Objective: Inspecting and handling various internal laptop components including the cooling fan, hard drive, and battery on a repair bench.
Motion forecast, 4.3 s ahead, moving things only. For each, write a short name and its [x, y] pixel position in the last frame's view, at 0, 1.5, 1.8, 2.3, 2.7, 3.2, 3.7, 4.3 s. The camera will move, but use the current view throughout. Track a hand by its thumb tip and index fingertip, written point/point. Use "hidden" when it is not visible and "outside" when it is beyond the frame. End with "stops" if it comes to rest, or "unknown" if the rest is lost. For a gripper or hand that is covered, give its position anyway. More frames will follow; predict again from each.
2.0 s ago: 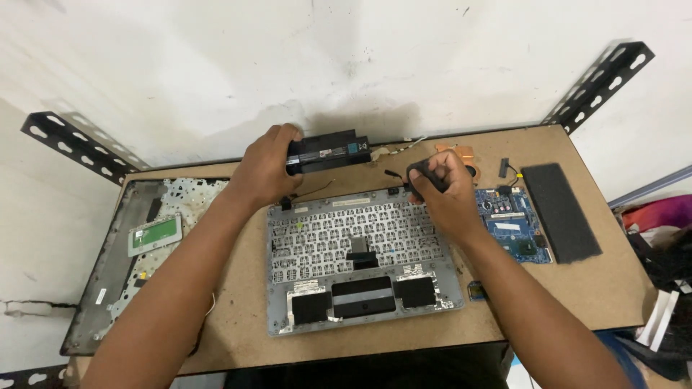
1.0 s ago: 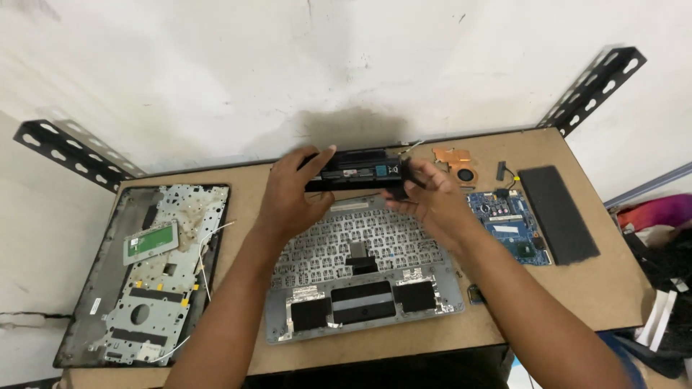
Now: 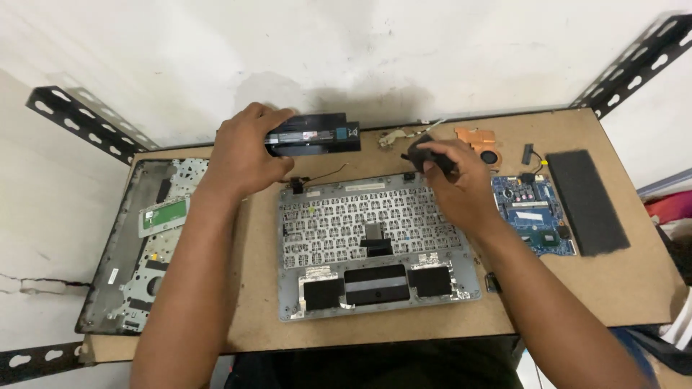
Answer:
black laptop battery: [303, 135] [265, 147] [263, 149] [264, 151] [264, 152] [263, 153] [255, 155] [255, 155]
left hand: [286, 158]/[296, 114] [255, 161]/[265, 135] [253, 164]/[263, 138] [256, 167]/[261, 138] [261, 170]/[262, 140] [264, 170]/[262, 137] [295, 208]/[303, 176] [292, 198]/[301, 176]
right hand: [431, 163]/[420, 148] [435, 164]/[426, 148] [436, 165]/[429, 149] [437, 162]/[431, 145] [442, 160]/[435, 142] [441, 160]/[436, 145] [435, 165]/[429, 147] [434, 167]/[431, 151]

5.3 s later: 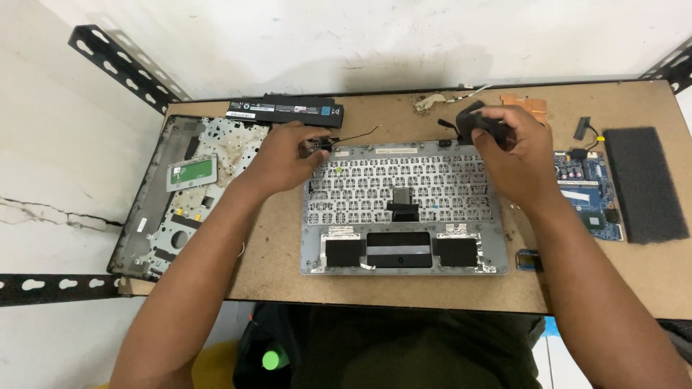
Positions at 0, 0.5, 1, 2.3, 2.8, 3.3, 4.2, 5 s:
small black cooling fan: [478, 124] [499, 123] [494, 131] [500, 144] [494, 145] [492, 148] stops
perforated metal plate with green touchpad board: [201, 196] [201, 196] [201, 196] [212, 201] [209, 199] [208, 197] [188, 195] [178, 195]
left hand: [321, 151]/[330, 132] [316, 149]/[320, 134] [289, 147]/[290, 125] [259, 157]/[266, 145] [265, 155]/[266, 146] [241, 174]/[249, 137] [226, 185]/[241, 156] [218, 187]/[221, 178]
right hand: [477, 131]/[476, 113] [491, 119]/[498, 118] [480, 124]/[497, 134] [490, 142]/[482, 140] [481, 149]/[471, 143] [478, 150]/[470, 145] [477, 147]/[469, 142] [473, 152]/[465, 145]

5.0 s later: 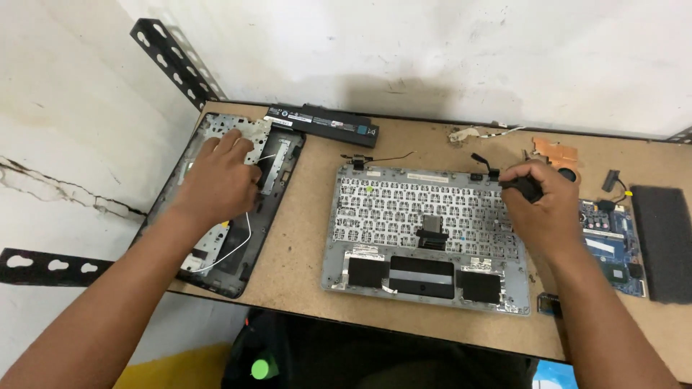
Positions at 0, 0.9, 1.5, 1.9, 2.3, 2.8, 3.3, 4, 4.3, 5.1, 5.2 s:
small black cooling fan: [523, 188] [519, 188] [518, 188] [513, 200] stops
thin silver metal strip: [277, 166] [277, 166] [264, 144] [388, 155] [471, 167] [458, 178] [457, 179] [456, 185] [456, 186] [455, 180] [456, 180]
left hand: [248, 189]/[251, 180] [264, 198]/[262, 194] [248, 146]/[252, 152] [345, 151]/[351, 147] [442, 160]/[447, 161] [445, 179]/[426, 172] [448, 183]/[440, 174] [447, 184]/[442, 177] [446, 184]/[440, 177] [439, 179]/[441, 172] [437, 177]/[441, 173]
right hand: [508, 190]/[501, 182] [504, 188]/[497, 185] [503, 190]/[497, 185] [511, 194]/[500, 188] [499, 185]/[492, 180] [483, 186]/[489, 184] [481, 185]/[486, 185] [478, 185]/[481, 187] [477, 187]/[482, 189] [483, 182]/[485, 181] [483, 182]/[485, 181]

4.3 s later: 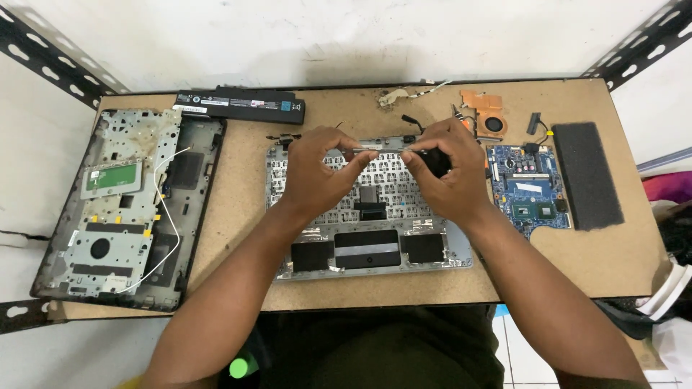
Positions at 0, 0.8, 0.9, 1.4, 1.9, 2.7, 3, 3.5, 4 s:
small black cooling fan: [434, 162] [436, 158] [437, 157] [433, 159] [439, 156] [448, 153] stops
thin silver metal strip: [384, 151] [382, 145] [383, 145] [382, 146] [388, 146] [403, 123] stops
left hand: [371, 151]/[365, 145] [364, 147]/[366, 139] [363, 146]/[365, 141] [363, 150]/[363, 146] [370, 155]/[372, 135] [328, 264]/[339, 186] [332, 266]/[349, 193] [334, 267]/[340, 192] [343, 265]/[343, 189]
right hand: [402, 149]/[408, 151] [408, 143]/[410, 142] [408, 143]/[410, 142] [407, 144]/[410, 144] [415, 144]/[422, 142] [429, 134]/[441, 139] stops

